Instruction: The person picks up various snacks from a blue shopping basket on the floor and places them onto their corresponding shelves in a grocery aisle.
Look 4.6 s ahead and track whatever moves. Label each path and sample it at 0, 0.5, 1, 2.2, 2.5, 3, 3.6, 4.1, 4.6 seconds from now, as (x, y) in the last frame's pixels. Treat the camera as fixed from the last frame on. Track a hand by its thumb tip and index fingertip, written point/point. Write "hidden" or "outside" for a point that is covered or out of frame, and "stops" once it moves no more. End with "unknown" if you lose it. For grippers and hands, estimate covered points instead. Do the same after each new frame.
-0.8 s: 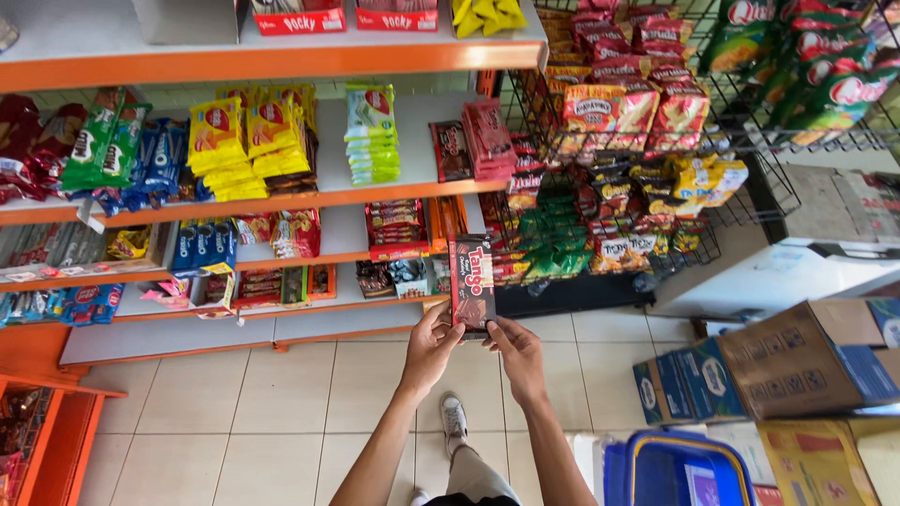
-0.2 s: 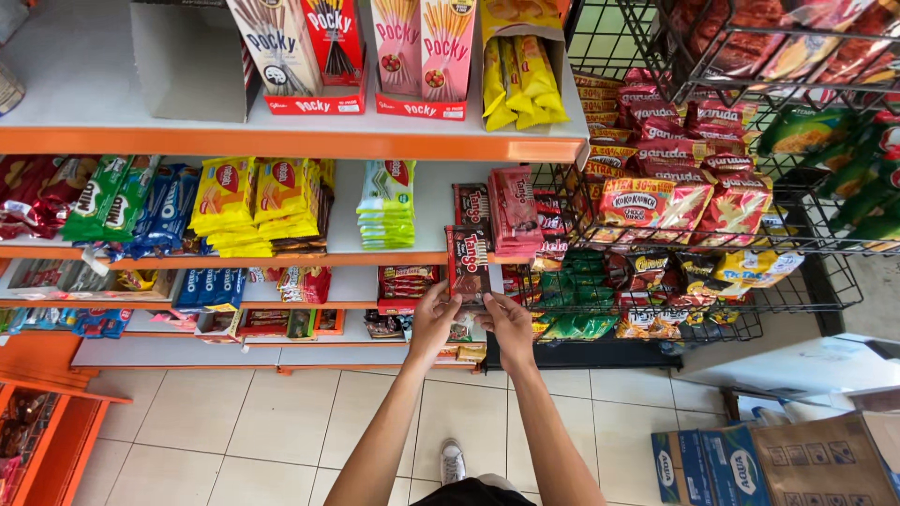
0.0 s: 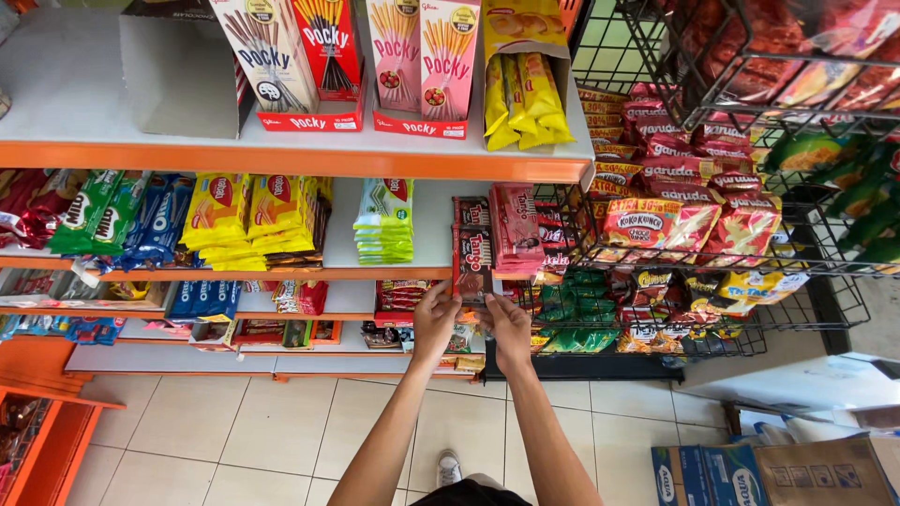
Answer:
dark brown Tango wafer pack: (472, 261) (475, 232) (482, 223) stops
left hand: (461, 298)/(454, 281) (457, 269)/(453, 252) (453, 277)/(448, 255) outside outside outside outside outside outside
right hand: (488, 298)/(484, 293) (490, 280)/(487, 273) (491, 297)/(489, 284) outside outside outside outside outside outside

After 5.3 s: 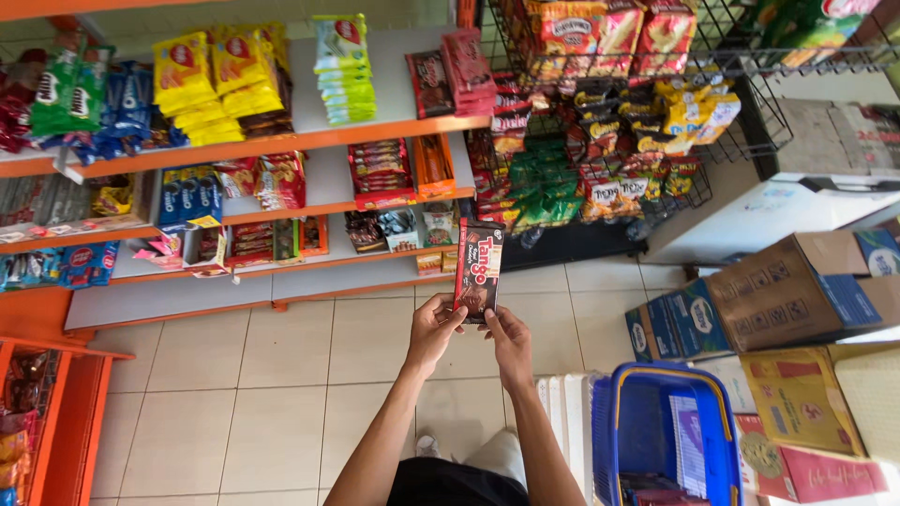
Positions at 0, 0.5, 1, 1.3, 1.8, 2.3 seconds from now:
dark brown Tango wafer pack: (480, 270) (450, 192) (436, 115) (432, 94) (427, 75) (426, 71)
left hand: (468, 308)/(465, 297) (447, 230)/(443, 223) (431, 145)/(426, 139) (431, 136)/(414, 119) (425, 113)/(412, 99) (421, 114)/(408, 102)
right hand: (488, 310)/(481, 304) (465, 232)/(458, 233) (454, 148)/(447, 153) (454, 143)/(444, 153) (444, 124)/(433, 124) (447, 126)/(437, 125)

